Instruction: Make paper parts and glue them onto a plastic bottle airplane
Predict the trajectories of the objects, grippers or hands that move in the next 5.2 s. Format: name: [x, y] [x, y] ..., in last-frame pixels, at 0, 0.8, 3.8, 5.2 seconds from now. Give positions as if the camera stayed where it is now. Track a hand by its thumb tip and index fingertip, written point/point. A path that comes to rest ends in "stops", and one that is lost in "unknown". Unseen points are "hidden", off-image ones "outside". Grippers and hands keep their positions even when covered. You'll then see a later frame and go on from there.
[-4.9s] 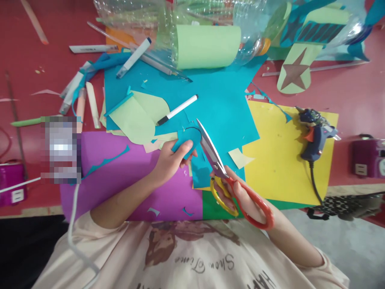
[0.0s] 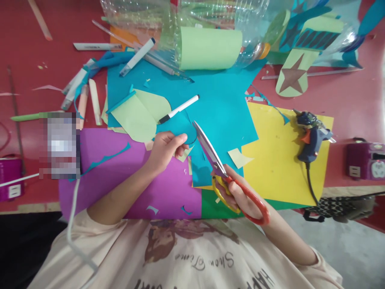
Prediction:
scissors with red and yellow handles: [224, 175] [234, 165] [224, 176] [227, 174]
rounded teal paper piece: [183, 130] [166, 126] stops
left hand: [187, 134]/[179, 152] [187, 140]/[187, 136] [189, 144]/[173, 155] [195, 141]/[194, 151]
right hand: [228, 183]/[210, 179] [248, 170]/[223, 170] [231, 187]/[210, 181] [230, 182]/[213, 177]

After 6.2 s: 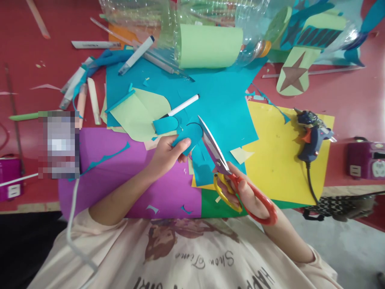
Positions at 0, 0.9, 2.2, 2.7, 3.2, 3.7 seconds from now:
rounded teal paper piece: [188, 137] [184, 134] [181, 139] [181, 136] [179, 133] [177, 131]
left hand: [191, 141]/[186, 155] [186, 136]/[180, 145] [192, 139]/[184, 153] [188, 137]/[182, 149] [185, 136]/[179, 148] [184, 134]/[177, 148]

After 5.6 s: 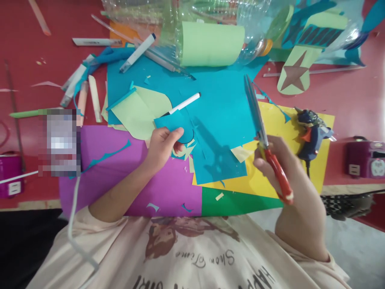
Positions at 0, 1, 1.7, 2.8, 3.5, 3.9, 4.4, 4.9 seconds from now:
rounded teal paper piece: [161, 122] [161, 122] [161, 122] [171, 126] [185, 133] [188, 132] [203, 132] [195, 144]
rounded teal paper piece: [180, 128] [186, 132] [191, 132] [198, 108] stops
left hand: [185, 129]/[177, 145] [192, 136]/[184, 149] [198, 138]/[180, 151] [167, 126]/[161, 122] [185, 141]/[181, 129] [195, 143]/[175, 127] [195, 145]/[195, 144] [194, 145]/[200, 135]

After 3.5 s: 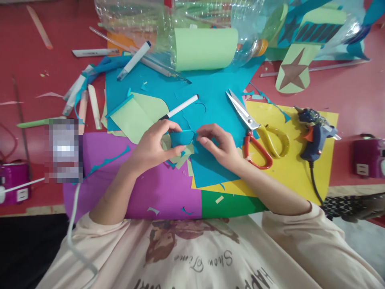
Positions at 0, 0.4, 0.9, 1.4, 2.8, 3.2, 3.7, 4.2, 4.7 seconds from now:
dark blue hot glue gun: [315, 132] [315, 132] [315, 132] [315, 132] [231, 155] [227, 153] [228, 151] [237, 151] [231, 158]
rounded teal paper piece: [181, 138] [183, 138] [198, 137] [192, 148] [195, 144] stops
left hand: [182, 145]/[178, 133] [191, 148]/[172, 132] [192, 149]/[192, 148] [192, 148]/[197, 138] [198, 156]/[200, 131] [197, 155]/[201, 131] [196, 155]/[201, 130] [196, 156]/[197, 128] [198, 155]/[199, 127]
right hand: [199, 137]/[196, 134] [195, 145]/[192, 138] [199, 134]/[208, 144] [217, 132]/[218, 133] [224, 164]/[224, 168] [219, 162]/[216, 167] [220, 161]/[218, 166] [227, 158]/[226, 163] [223, 164]/[222, 169]

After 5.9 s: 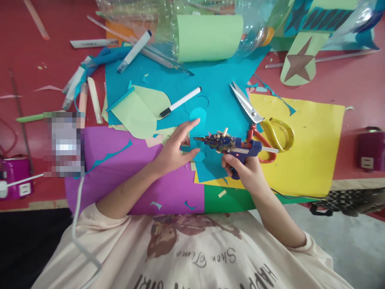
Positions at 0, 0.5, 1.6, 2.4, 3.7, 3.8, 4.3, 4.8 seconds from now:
dark blue hot glue gun: [233, 149] [237, 149] [244, 147] [323, 119] stops
rounded teal paper piece: [198, 134] [198, 134] [197, 134] [188, 126] [178, 112] [178, 112] [193, 109] [192, 107]
rounded teal paper piece: [198, 103] [198, 103] [198, 103] [198, 103] [198, 103] [198, 107] [220, 111] [211, 119]
left hand: [201, 149]/[203, 120] [200, 150]/[202, 120] [201, 150]/[201, 120] [194, 142]/[188, 111] [186, 131]/[173, 97] [187, 131]/[173, 95] [198, 131]/[193, 96] [194, 131]/[190, 101]
right hand: [221, 154]/[226, 165] [225, 153]/[230, 166] [230, 152]/[236, 167] [319, 119]/[327, 136] [196, 112]/[192, 104] [197, 113]/[196, 107] [215, 110]/[214, 111] [207, 124]/[205, 125]

